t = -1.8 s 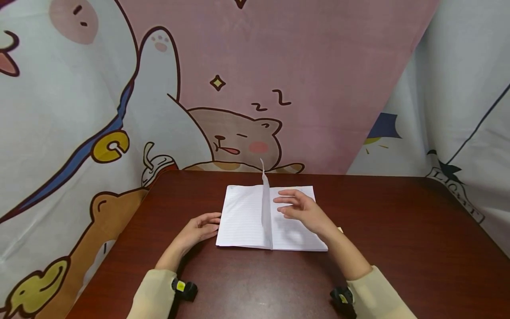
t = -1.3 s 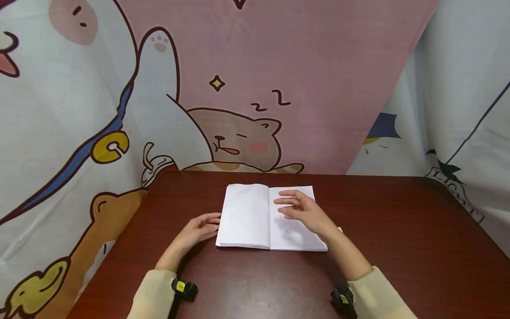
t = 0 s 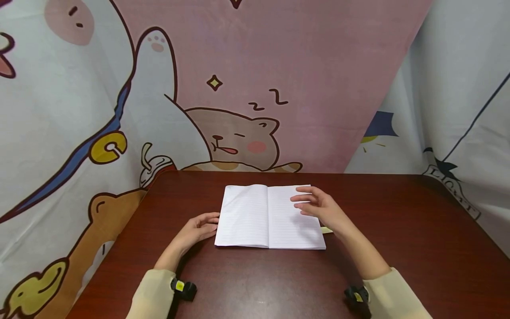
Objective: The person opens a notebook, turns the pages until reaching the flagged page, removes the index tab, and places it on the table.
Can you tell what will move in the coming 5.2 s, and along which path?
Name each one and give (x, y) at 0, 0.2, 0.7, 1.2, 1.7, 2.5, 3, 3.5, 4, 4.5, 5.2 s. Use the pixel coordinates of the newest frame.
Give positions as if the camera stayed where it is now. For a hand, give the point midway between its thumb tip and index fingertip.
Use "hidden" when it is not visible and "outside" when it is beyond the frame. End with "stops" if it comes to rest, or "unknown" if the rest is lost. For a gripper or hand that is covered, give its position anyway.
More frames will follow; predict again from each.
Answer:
right hand: (303, 197) (306, 198) (311, 200) (318, 204) (321, 209) (323, 219) stops

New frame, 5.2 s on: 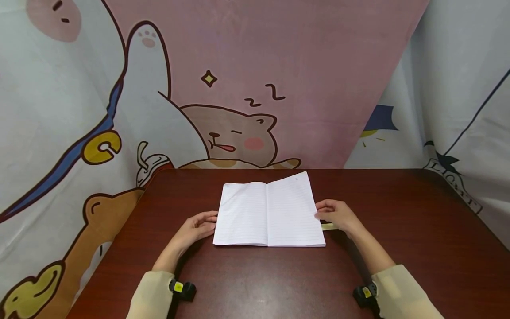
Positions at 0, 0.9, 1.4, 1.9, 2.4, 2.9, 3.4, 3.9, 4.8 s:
right hand: (320, 213) (317, 202) (315, 196) (309, 191) (303, 189) (298, 188) (295, 190) (291, 191) (285, 196)

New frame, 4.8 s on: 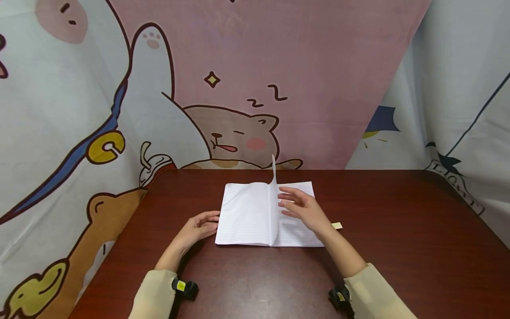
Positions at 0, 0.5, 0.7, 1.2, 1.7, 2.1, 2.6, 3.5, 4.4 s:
right hand: (286, 196) (280, 201) (277, 205) (270, 217) (268, 221) (270, 219) (275, 214) (292, 205) (313, 203)

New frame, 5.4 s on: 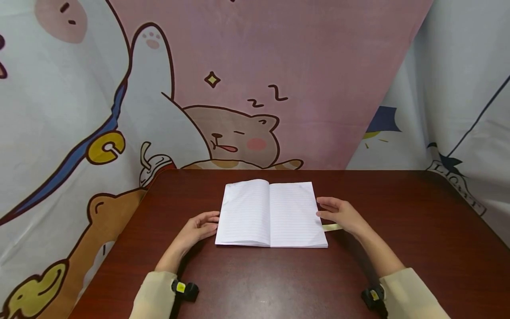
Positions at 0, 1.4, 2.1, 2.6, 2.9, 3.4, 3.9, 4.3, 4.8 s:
right hand: (322, 207) (323, 218) (321, 220) (319, 222) (318, 226) (319, 220) (319, 210) (322, 204) (317, 205)

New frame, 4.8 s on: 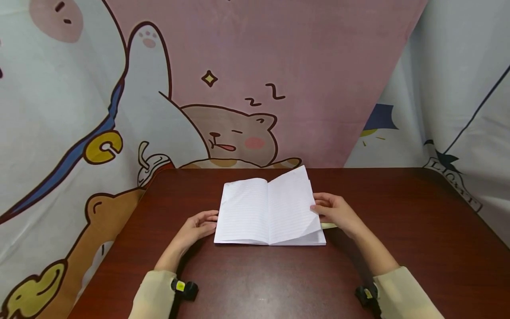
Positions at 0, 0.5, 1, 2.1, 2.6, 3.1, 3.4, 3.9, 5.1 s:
right hand: (316, 203) (315, 200) (309, 193) (287, 193) (279, 201) (272, 214) (268, 220) (268, 221) (300, 201)

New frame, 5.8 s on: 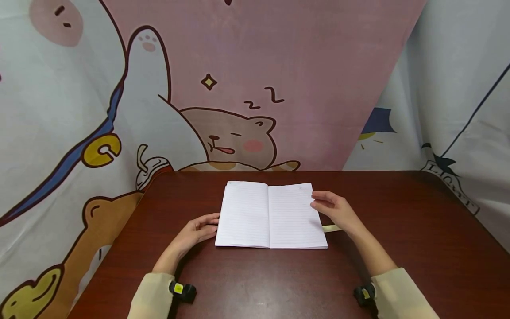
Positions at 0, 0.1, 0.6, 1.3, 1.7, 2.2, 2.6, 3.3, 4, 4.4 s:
right hand: (318, 199) (320, 199) (322, 213) (321, 214) (322, 213) (321, 213) (322, 215) (321, 209) (319, 205) (315, 198)

